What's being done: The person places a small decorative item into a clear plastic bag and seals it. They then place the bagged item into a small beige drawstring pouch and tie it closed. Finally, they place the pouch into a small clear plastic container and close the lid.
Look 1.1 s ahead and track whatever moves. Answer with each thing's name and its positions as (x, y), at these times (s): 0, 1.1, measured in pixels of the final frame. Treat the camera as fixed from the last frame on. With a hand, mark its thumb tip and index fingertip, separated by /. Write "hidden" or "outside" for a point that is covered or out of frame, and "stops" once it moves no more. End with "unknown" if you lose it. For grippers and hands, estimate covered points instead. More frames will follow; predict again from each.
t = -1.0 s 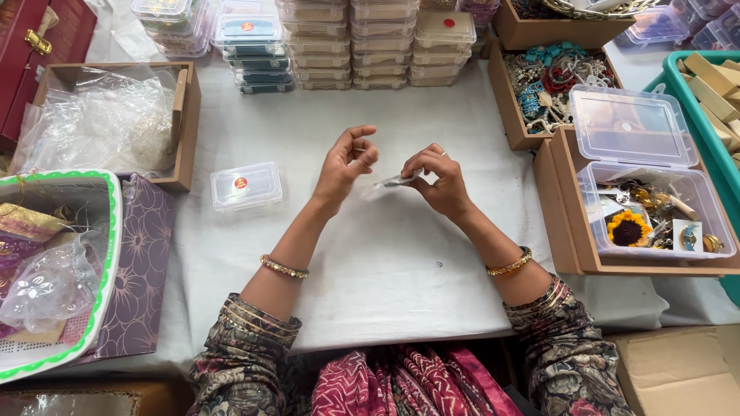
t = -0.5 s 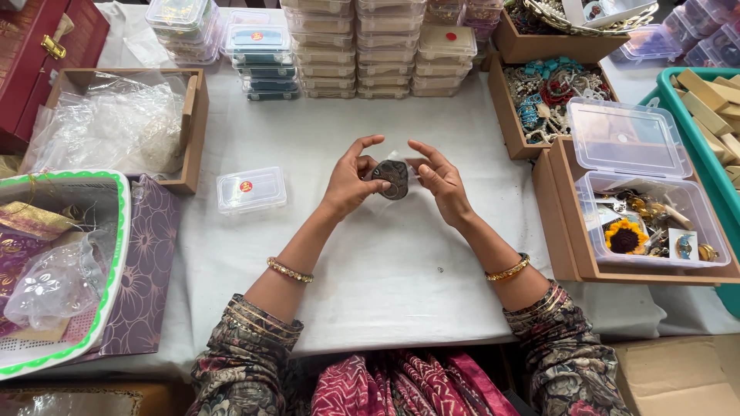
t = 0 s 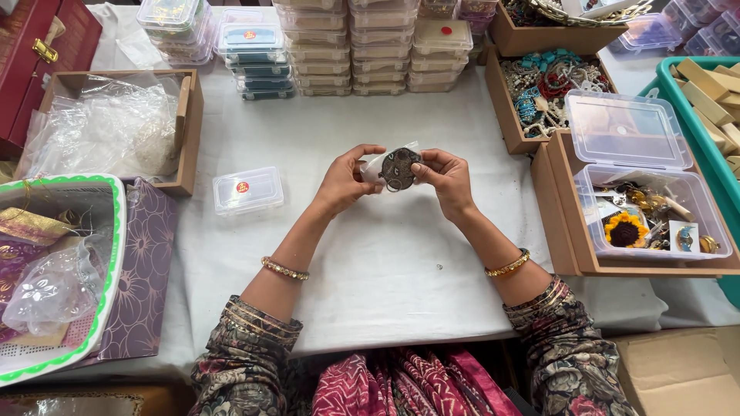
left hand: (382, 189)/(384, 150) (254, 211)/(247, 157)

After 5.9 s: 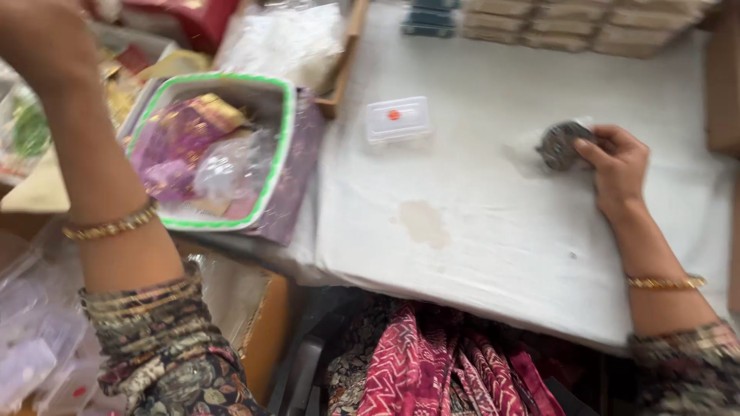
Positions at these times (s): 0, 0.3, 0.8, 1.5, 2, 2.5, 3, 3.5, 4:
dark round metal ornament in clear plastic bag: (564, 146) (578, 139) (579, 145) (591, 140) (592, 141) (566, 159) (533, 161) hidden hidden
gold patterned drawstring pouch: hidden (452, 98) (459, 173) (471, 174) (473, 172) (482, 169) (482, 168) (471, 168) (475, 177)
left hand: outside (454, 134)/(483, 120) (499, 200)/(475, 181) (512, 148)/(525, 145) (518, 151)/(520, 151) (526, 141)/(523, 141) (535, 146)/(533, 145) (514, 136)/(519, 122) (530, 146)/(518, 146)
right hand: (582, 140)/(588, 129) (595, 141)/(604, 130) (594, 145)/(605, 127) (609, 140)/(623, 124) (609, 143)/(621, 125) (575, 158)/(588, 135) (540, 164)/(547, 148) (527, 171)/(529, 155) (532, 176)/(541, 146)

